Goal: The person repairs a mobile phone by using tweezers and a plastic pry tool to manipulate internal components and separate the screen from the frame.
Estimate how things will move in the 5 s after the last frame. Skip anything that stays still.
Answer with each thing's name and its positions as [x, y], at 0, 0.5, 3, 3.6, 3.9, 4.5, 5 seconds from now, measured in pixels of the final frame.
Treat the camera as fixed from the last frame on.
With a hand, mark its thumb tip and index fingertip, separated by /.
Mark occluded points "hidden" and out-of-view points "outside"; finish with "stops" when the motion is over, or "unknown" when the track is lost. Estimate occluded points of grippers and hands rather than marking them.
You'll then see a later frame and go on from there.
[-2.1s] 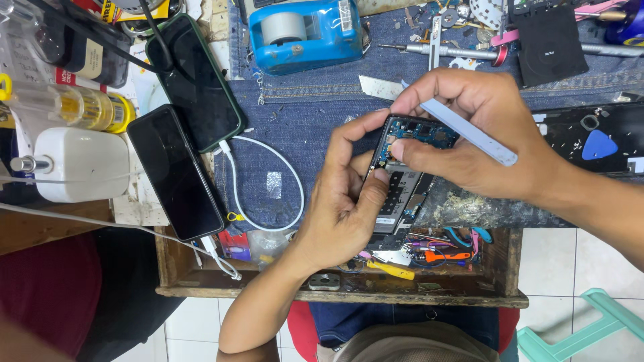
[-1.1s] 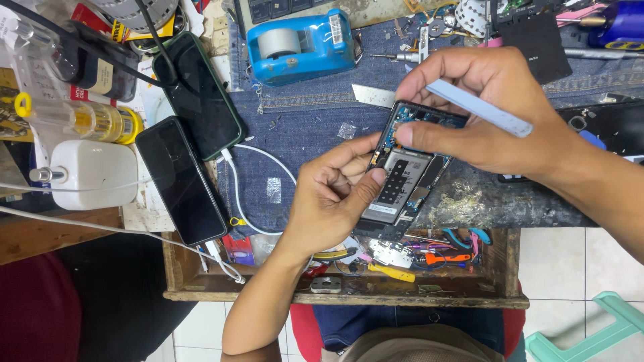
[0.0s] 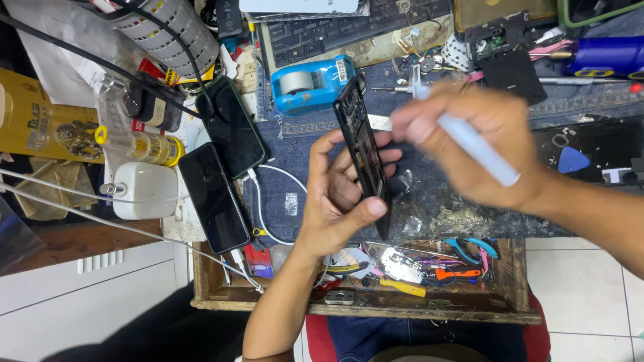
opened smartphone with exposed circuit board: [364, 156] [374, 153] [506, 129] [387, 153] [386, 154] [405, 153] [391, 154]
light blue tweezers: [469, 141] [459, 162] hidden [483, 161] [486, 160] [516, 161] [497, 158]
left hand: [382, 205]/[349, 134] [400, 212]/[359, 141] [507, 223]/[482, 145] [414, 219]/[374, 136] [415, 221]/[373, 136] [427, 227]/[387, 146] [417, 224]/[375, 146]
right hand: [408, 129]/[400, 116] [391, 172]/[389, 158] [505, 127]/[505, 116] [407, 173]/[405, 162] [412, 172]/[408, 160] [440, 163]/[438, 157] [422, 167]/[421, 157]

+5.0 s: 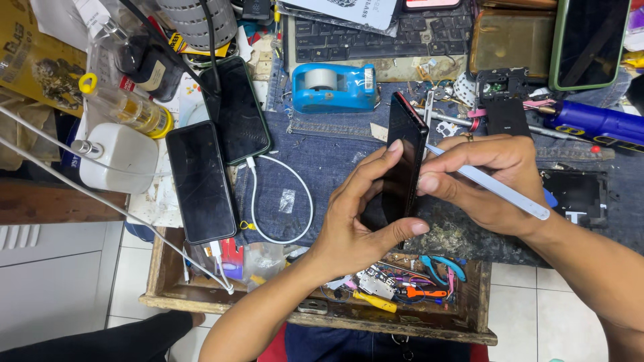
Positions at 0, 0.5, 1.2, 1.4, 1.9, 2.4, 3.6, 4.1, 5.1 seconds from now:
opened smartphone with exposed circuit board: [404, 166] [405, 164] [402, 164] [403, 162] [403, 161] [404, 163] [384, 180] [386, 188] [350, 178]
light blue tweezers: [490, 183] [492, 183] [491, 185] [493, 186] [492, 184] [493, 185] [488, 146] [487, 163] [441, 183]
left hand: [422, 229]/[398, 156] [423, 229]/[398, 156] [420, 231]/[395, 158] [420, 233]/[394, 159] [421, 233]/[393, 159] [420, 231]/[393, 157] [350, 199]/[409, 165] [364, 184]/[381, 163] [325, 160]/[344, 150]
right hand: [426, 183]/[426, 174] [429, 183]/[427, 174] [429, 181]/[425, 173] [429, 181]/[427, 176] [429, 180]/[427, 175] [428, 181]/[426, 172] [443, 129]/[424, 112] [425, 149]/[415, 135] [394, 191]/[385, 161]

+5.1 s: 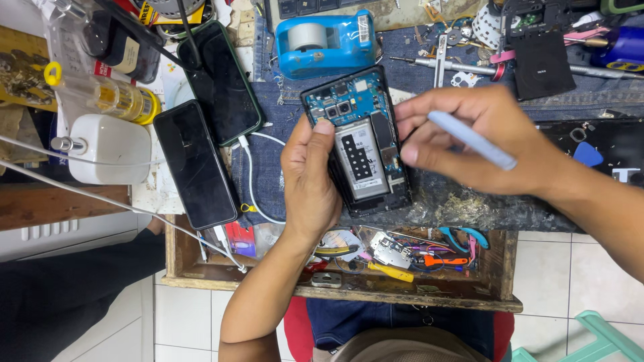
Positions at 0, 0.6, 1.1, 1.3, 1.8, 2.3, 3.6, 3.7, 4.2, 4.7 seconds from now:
opened smartphone with exposed circuit board: [356, 141] [365, 135] [368, 136] [368, 136] [432, 149] [427, 143] [408, 131] stops
light blue tweezers: [469, 138] [464, 140] [472, 144] [473, 142] [504, 92] [554, 90] [477, 173] stops
left hand: [325, 123]/[348, 108] [329, 129]/[346, 104] [330, 131]/[349, 118] [329, 127]/[347, 111] [405, 179]/[359, 87] [389, 156]/[373, 141] [382, 179]/[384, 153] [381, 178]/[383, 153] [380, 172]/[380, 153] [381, 170]/[380, 153]
right hand: [410, 153]/[398, 116] [410, 151]/[397, 115] [416, 152]/[402, 116] [417, 149]/[401, 112] [441, 121]/[417, 112] [468, 120]/[436, 104] [415, 167]/[424, 156] [414, 166]/[425, 156] [411, 165]/[418, 155] [410, 164]/[417, 158]

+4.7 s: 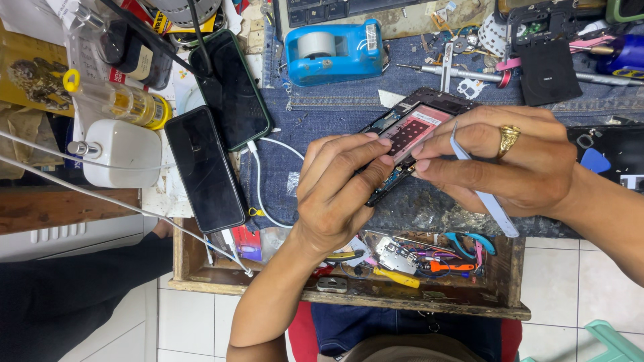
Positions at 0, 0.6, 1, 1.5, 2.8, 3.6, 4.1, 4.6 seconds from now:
opened smartphone with exposed circuit board: [413, 140] [413, 140] [412, 141] [337, 86] [387, 141] [406, 151] [304, 173] [232, 194]
light blue tweezers: [481, 189] [484, 189] [486, 189] [471, 173] [415, 245] stops
left hand: [387, 180]/[385, 164] [386, 184]/[385, 164] [387, 174]/[385, 158] [308, 116]/[289, 113] [314, 153]/[332, 132] [334, 160]/[347, 144] [210, 183]/[228, 172] [133, 210]/[156, 192]
right hand: [416, 175]/[422, 169] [417, 175]/[424, 168] [415, 176]/[423, 165] [438, 154]/[422, 141] [343, 278]/[334, 265] [410, 272]/[397, 258] [321, 288]/[307, 278] [215, 245]/[244, 235]

